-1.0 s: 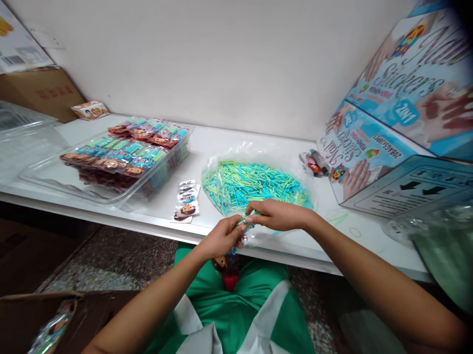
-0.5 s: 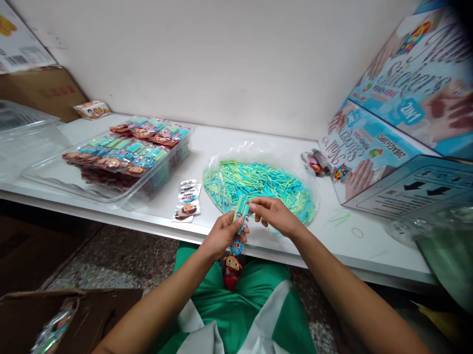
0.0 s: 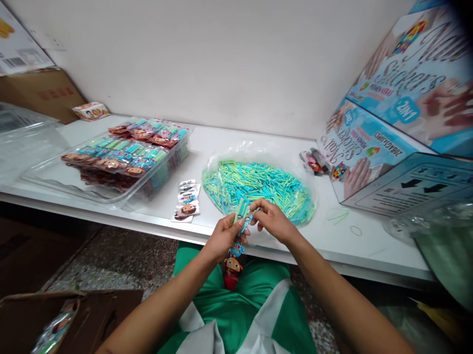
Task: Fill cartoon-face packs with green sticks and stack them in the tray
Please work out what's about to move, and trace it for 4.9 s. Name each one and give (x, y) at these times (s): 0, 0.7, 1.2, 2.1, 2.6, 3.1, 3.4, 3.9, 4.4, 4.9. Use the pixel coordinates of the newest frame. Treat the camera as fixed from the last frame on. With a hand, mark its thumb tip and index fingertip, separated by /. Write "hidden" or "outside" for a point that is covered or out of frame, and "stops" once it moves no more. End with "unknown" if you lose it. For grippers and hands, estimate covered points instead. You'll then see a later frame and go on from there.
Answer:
cartoon-face pack: (237, 248) (237, 251) (239, 251) (239, 253) (239, 253) (239, 248) (235, 235) (236, 223) (236, 217) (151, 169)
bunch of green and blue sticks: (242, 210) (242, 213) (244, 215) (245, 218) (246, 221) (250, 218) (239, 216) (234, 212) (234, 212) (152, 155)
left hand: (247, 219)/(249, 221) (247, 221)/(249, 224) (248, 221)/(250, 225) (249, 222)/(251, 228) (249, 223)/(251, 230) (251, 224)/(252, 231) (241, 215)/(242, 218) (237, 218)/(236, 202) (237, 223)/(237, 216) (150, 168)/(144, 159)
right hand: (252, 212)/(249, 209) (247, 212)/(244, 211) (251, 213)/(248, 210) (249, 211)/(249, 214) (253, 215)/(248, 216) (255, 193)/(252, 198) (271, 186)/(267, 190) (247, 208)/(242, 211) (245, 200)/(243, 203) (249, 202)/(249, 203)

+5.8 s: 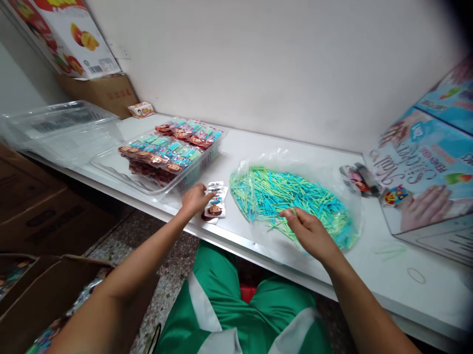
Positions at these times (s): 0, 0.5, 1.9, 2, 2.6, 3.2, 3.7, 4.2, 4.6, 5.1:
cartoon-face pack: (215, 202) (216, 201) (256, 247) (254, 248) (252, 247) (252, 247) (254, 247) (258, 250) (267, 263) (269, 262)
bunch of green and blue sticks: (293, 212) (305, 220) hidden hidden (307, 212) (284, 229) (279, 226) (286, 222) (291, 236) (291, 232)
left hand: (215, 191)/(208, 192) (213, 193)/(207, 189) (269, 240)/(266, 241) (267, 239)/(265, 242) (265, 234)/(262, 237) (264, 233)/(264, 235) (264, 234)/(264, 234) (270, 238)/(270, 239) (284, 258)/(287, 261) (279, 251)/(283, 253)
right hand: (287, 213)/(284, 220) (296, 220)/(299, 232) (289, 214)/(287, 212) (289, 218)/(290, 219) (301, 210)/(309, 218) (283, 225)/(279, 224) (276, 234)/(274, 221) (284, 225)/(282, 222) (298, 220)/(291, 227) (291, 226)/(286, 218)

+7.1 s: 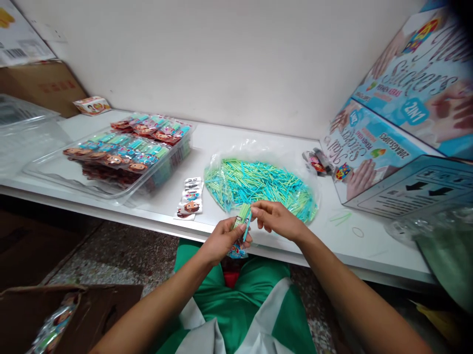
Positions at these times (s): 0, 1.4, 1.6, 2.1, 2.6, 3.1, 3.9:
left hand: (250, 224)/(251, 227) (251, 228)/(254, 233) (250, 225)/(251, 232) (252, 226)/(255, 230) (253, 228)/(257, 234) stops
right hand: (252, 209)/(248, 215) (253, 215)/(248, 209) stops

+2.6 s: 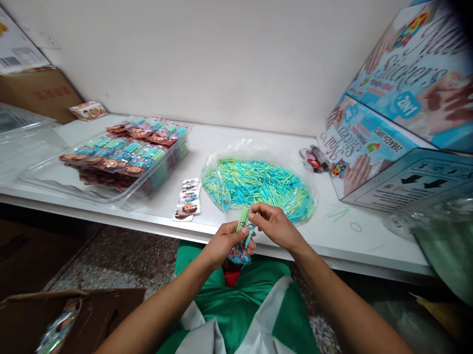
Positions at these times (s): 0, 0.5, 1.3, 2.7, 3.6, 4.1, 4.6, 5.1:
cartoon-face pack: (239, 249) (239, 249) (240, 251) (235, 229) (76, 128) (88, 161) hidden hidden
bunch of green and blue sticks: (245, 222) (245, 223) (246, 224) (236, 221) (77, 114) hidden hidden hidden
left hand: (249, 227)/(254, 233) (249, 228)/(255, 233) (250, 230)/(256, 236) (242, 228)/(246, 210) (80, 126)/(57, 110) (99, 159)/(92, 155) (190, 195)/(176, 190) (182, 195)/(176, 195)
right hand: (250, 215)/(247, 216) (249, 215)/(246, 211) (250, 216)/(248, 216) (250, 218)/(249, 196) (247, 211)/(246, 195) (247, 211)/(244, 205) (250, 218)/(244, 213) (257, 222)/(251, 217)

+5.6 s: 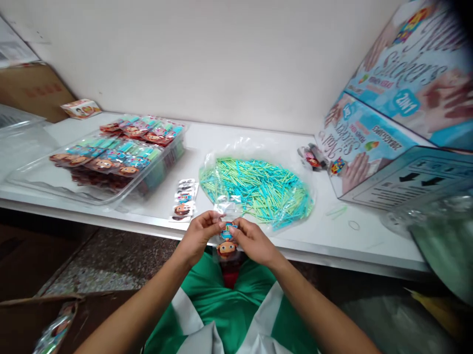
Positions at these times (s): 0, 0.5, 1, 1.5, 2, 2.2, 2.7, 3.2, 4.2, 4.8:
cartoon-face pack: (227, 232) (225, 243) (221, 247) (219, 248) (220, 247) (220, 246) (221, 245) (222, 245) (220, 248) (219, 248)
bunch of green and blue sticks: hidden hidden hidden hidden (260, 182) (264, 179) (252, 191) (259, 183) (249, 210) (256, 197)
left hand: (226, 225)/(224, 216) (233, 227)/(231, 227) stops
right hand: (231, 230)/(228, 232) (241, 232)/(242, 240) (244, 206)/(245, 197) (252, 198)/(251, 195) (259, 182)/(263, 184) (260, 181)/(263, 180) (250, 190)/(255, 192) (257, 182)/(254, 185) (252, 217)/(254, 217) (253, 197)/(255, 202)

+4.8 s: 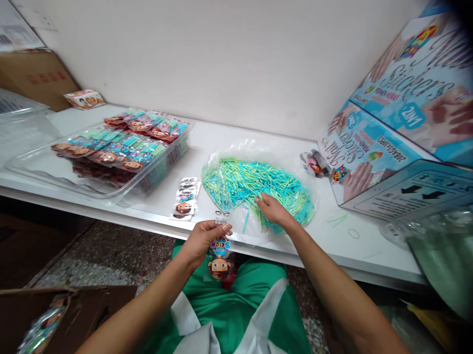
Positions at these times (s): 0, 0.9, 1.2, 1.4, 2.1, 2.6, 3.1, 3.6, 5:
cartoon-face pack: (220, 249) (218, 247) (216, 248) (217, 247) (224, 251) (224, 249) (229, 224) (234, 229) (232, 254)
bunch of green and blue sticks: (258, 200) (248, 204) (248, 200) (251, 213) (257, 202) (248, 211) (243, 219) (243, 227) (239, 217)
left hand: (229, 227)/(230, 230) (228, 226)/(230, 229) (225, 226)/(227, 228) (226, 225)/(228, 228) (232, 229)/(235, 231) (233, 228)/(235, 230) (237, 230)/(234, 235) (235, 230)/(238, 226) (242, 223)/(244, 227)
right hand: (255, 199)/(257, 204) (247, 209)/(250, 207) (248, 202)/(250, 203) (256, 218)/(257, 216) (255, 200)/(251, 199) (245, 212)/(243, 216) (244, 228)/(237, 218) (249, 238)/(239, 202) (246, 218)/(244, 220)

